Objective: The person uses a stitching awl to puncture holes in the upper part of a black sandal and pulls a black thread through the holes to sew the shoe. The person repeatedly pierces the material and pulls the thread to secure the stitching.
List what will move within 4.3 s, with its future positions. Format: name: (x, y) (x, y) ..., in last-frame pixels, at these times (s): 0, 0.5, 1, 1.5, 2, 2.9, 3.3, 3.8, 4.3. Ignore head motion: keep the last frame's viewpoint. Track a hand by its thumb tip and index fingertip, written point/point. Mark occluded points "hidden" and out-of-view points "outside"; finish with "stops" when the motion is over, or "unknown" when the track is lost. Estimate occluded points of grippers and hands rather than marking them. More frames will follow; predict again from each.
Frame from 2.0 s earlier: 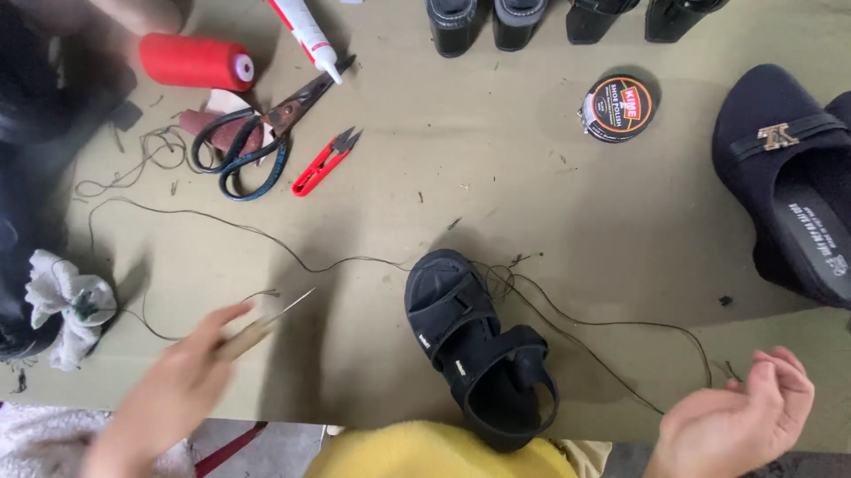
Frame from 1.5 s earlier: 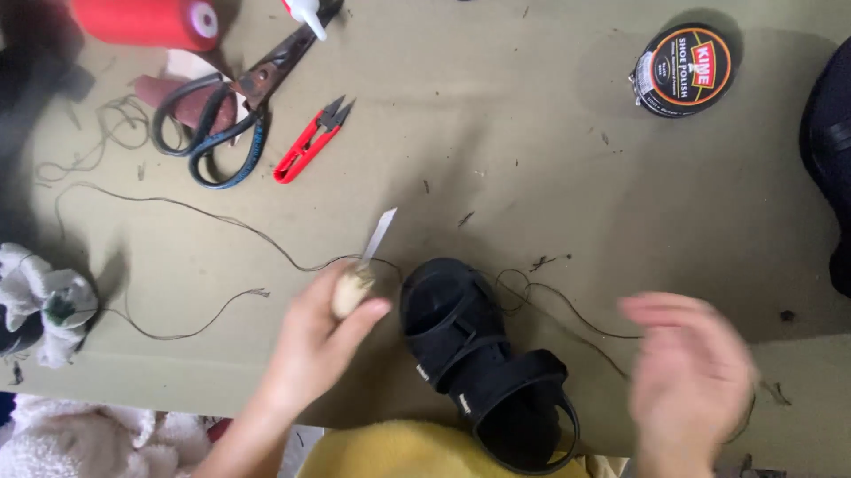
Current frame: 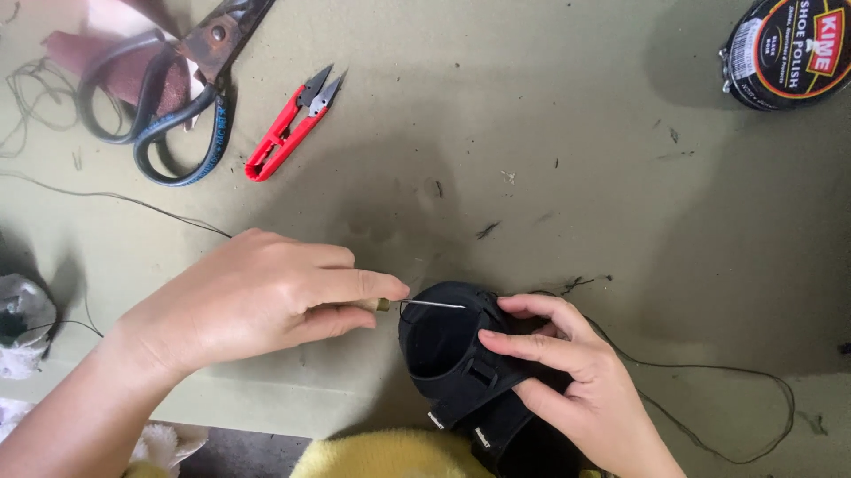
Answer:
wooden-handled stitching awl: (380, 304) (383, 301) (388, 294) (396, 308) (405, 323) (379, 425) (314, 356) (400, 384) (412, 360)
black strapped sandal: (484, 385) (486, 385) (485, 384) (482, 380) (485, 392) (485, 408) (482, 396) (480, 389) (470, 384)
left hand: (368, 313)/(397, 299) (365, 302)/(399, 289) (372, 293)/(399, 285) (373, 323)/(375, 347) (393, 354)/(379, 336) outside/(394, 389) (310, 401)/(311, 326) (364, 406)/(398, 367) (361, 391)/(409, 358)
right hand: (514, 367)/(482, 342) (517, 371)/(483, 342) (519, 371)/(483, 339) (508, 378)/(478, 344) (510, 380)/(479, 343) (505, 400)/(485, 348) (515, 393)/(503, 342) (524, 384)/(519, 351) (517, 384)/(513, 349)

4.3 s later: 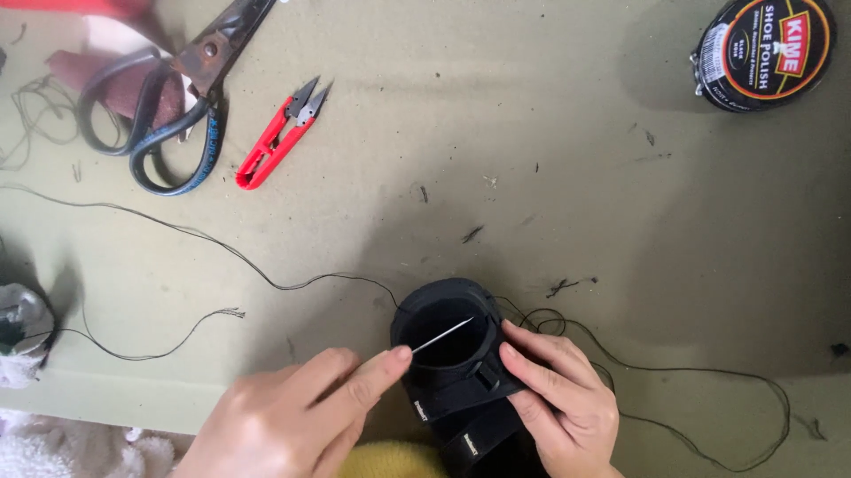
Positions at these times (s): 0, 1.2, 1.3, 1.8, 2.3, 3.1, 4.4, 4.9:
wooden-handled stitching awl: (403, 356) (390, 371) (395, 367) (404, 358) (408, 355) (413, 355) (382, 368) (410, 344)
black strapped sandal: (465, 385) (469, 371) (468, 368) (471, 354) (471, 346) (472, 345) (468, 370) (473, 353)
left hand: (352, 387)/(400, 353) (370, 382)/(400, 351) (370, 378)/(406, 353) (390, 370)/(409, 333) (393, 364)/(411, 330) (401, 359)/(414, 327) (381, 398)/(384, 336) (406, 370)/(422, 315)
right hand: (510, 382)/(505, 347) (501, 371)/(496, 336) (497, 368)/(494, 333) (502, 360)/(495, 323) (495, 361)/(496, 319) (502, 358)/(495, 322) (517, 373)/(498, 330) (522, 359)/(503, 315)

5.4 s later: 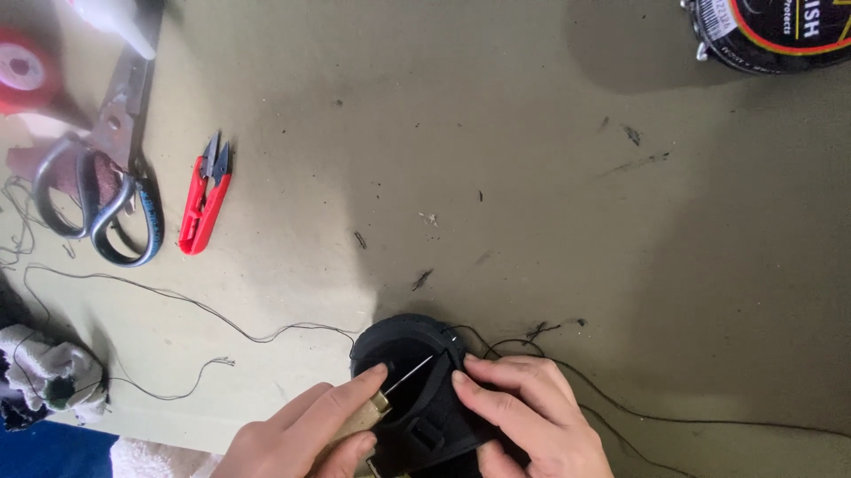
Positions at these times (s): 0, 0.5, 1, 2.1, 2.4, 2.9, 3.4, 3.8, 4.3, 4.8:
wooden-handled stitching awl: (371, 409) (375, 404) (381, 398) (348, 389) (333, 423) (320, 444) (314, 457) (313, 461) (358, 402) (362, 398)
black strapped sandal: (425, 422) (422, 420) (424, 417) (434, 464) outside outside outside outside outside outside
black thread: (658, 418) (658, 418) (658, 418) (658, 418) (658, 418) outside (566, 472) (571, 402) (484, 368) (470, 367)
left hand: (362, 435)/(378, 367) (362, 432)/(382, 364) (366, 424)/(387, 360) (349, 404)/(350, 379) (343, 433)/(343, 419) (328, 453)/(325, 448) (324, 461)/(319, 465) (322, 463)/(317, 467) (348, 420)/(360, 398) (335, 418)/(374, 383)
right hand: (502, 412)/(457, 380) (503, 408)/(455, 380) (498, 403)/(454, 379) (493, 463)/(490, 403) (455, 427)/(435, 371) outside unknown

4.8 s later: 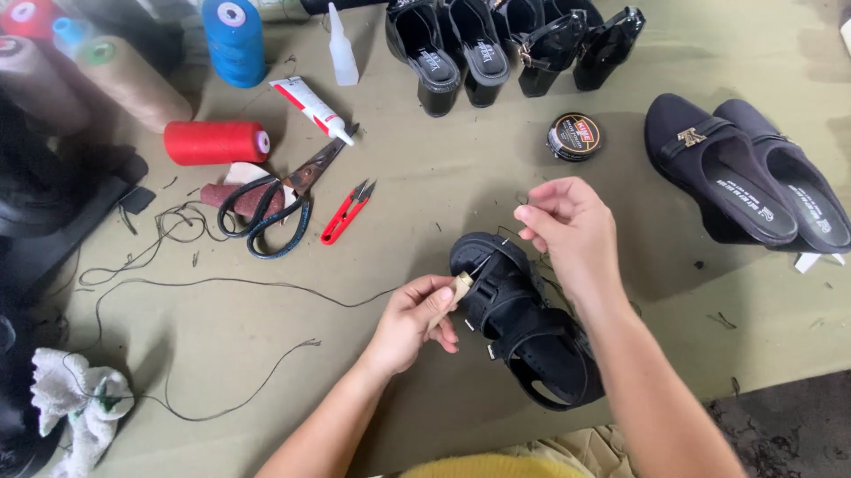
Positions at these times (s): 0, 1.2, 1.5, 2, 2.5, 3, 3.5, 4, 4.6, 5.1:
black strapped sandal: (521, 321) (524, 322) (524, 322) (524, 322) (535, 322) (529, 308) (522, 307) (523, 306) (523, 302) (522, 297)
black thread: (521, 239) (514, 238) (508, 236) (509, 236) (510, 236) (495, 230) (492, 225) (490, 224) (481, 224) (476, 226)
left hand: (450, 289)/(462, 286) (449, 288)/(464, 291) (449, 288)/(463, 290) (449, 289)/(462, 290) (447, 286)/(464, 283) (441, 282)/(455, 276) (444, 283)/(459, 283) (453, 287)/(461, 286) (440, 286)/(460, 305) (453, 306)/(461, 299)
right hand: (523, 210)/(530, 199) (525, 237)/(521, 234) (520, 241)/(515, 237) (522, 244)/(517, 239) (535, 246)/(520, 247) (533, 287)/(510, 246) (511, 265)/(502, 232) (519, 280)/(499, 235) (521, 273)/(495, 236) (517, 273)/(493, 238)

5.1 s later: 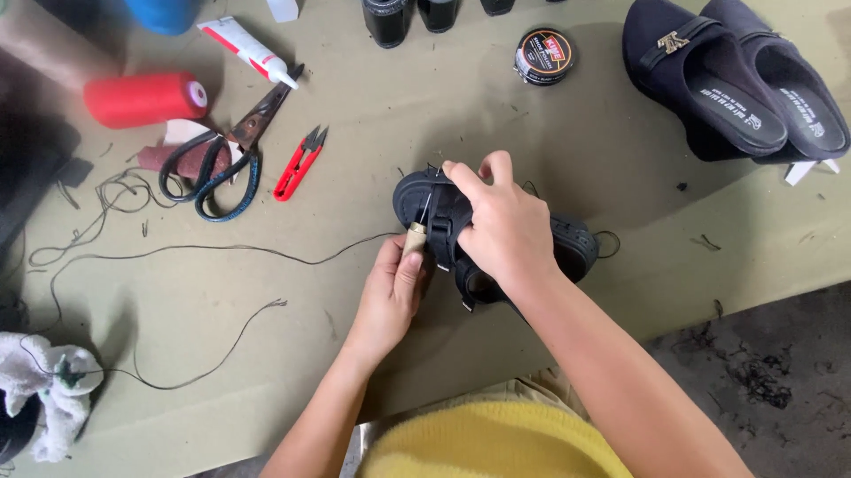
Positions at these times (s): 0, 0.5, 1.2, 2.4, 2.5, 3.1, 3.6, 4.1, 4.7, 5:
wooden-handled stitching awl: (416, 236) (416, 243) (414, 243) (412, 251) (409, 250) (411, 254) (414, 257) stops
left hand: (416, 255)/(426, 249) (401, 254)/(422, 251) (421, 266)/(404, 242) (404, 270)/(411, 259) (417, 274)/(399, 256) (403, 276)/(410, 262) (392, 267)/(422, 260) (394, 269)/(418, 264) (403, 274)/(412, 271) (396, 271)/(413, 267)
right hand: (480, 214)/(450, 178) (483, 218)/(449, 181) (481, 223)/(448, 180) (479, 222)/(447, 183) (478, 221)/(445, 179) (488, 225)/(446, 136) stops

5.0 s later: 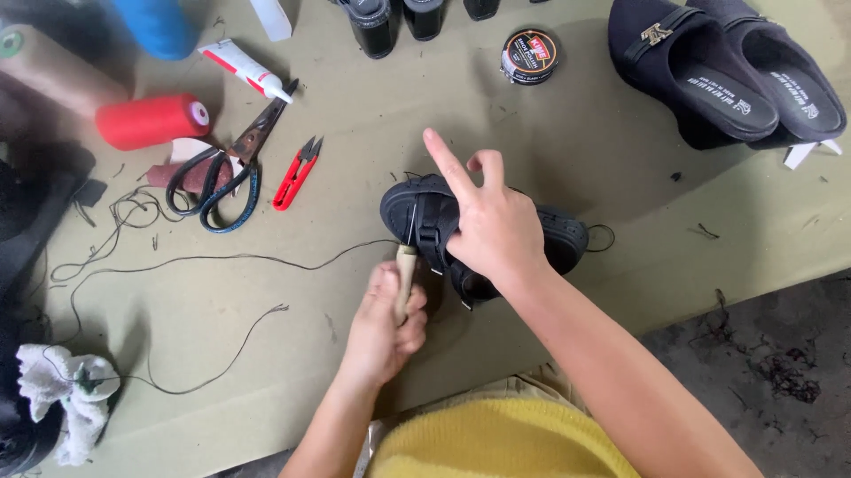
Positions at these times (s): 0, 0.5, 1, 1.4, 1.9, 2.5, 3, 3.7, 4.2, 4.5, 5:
wooden-handled stitching awl: (407, 259) (408, 262) (407, 266) (405, 264) (400, 293) (360, 269) (325, 215) (387, 199) stops
black strapped sandal: (479, 236) (480, 237) (482, 239) (482, 239) (483, 233) (487, 236) (472, 281) (481, 253) (472, 245) stops
black thread: (416, 174) (419, 174) (418, 175) (418, 176) (413, 224) (392, 235) (392, 235) (399, 244) (421, 234) (409, 231) (416, 240)
left hand: (389, 271)/(407, 266) (390, 274)/(421, 264) (389, 279)/(417, 269) (404, 285)/(406, 277) (387, 307)/(397, 312) (370, 297)/(361, 273) (338, 246)/(310, 208) (388, 250)/(388, 247) (412, 237)/(405, 237) (396, 236)/(396, 233) (407, 248)/(394, 248)
right hand: (477, 224)/(433, 136) (476, 224)/(437, 135) (476, 226)/(444, 132) (476, 222)/(462, 124) (477, 222)/(478, 115) (478, 208)/(504, 119) (443, 261)/(467, 201) (446, 231)/(480, 150) (453, 219)/(479, 138) (454, 209)/(484, 137) (452, 209)/(481, 136)

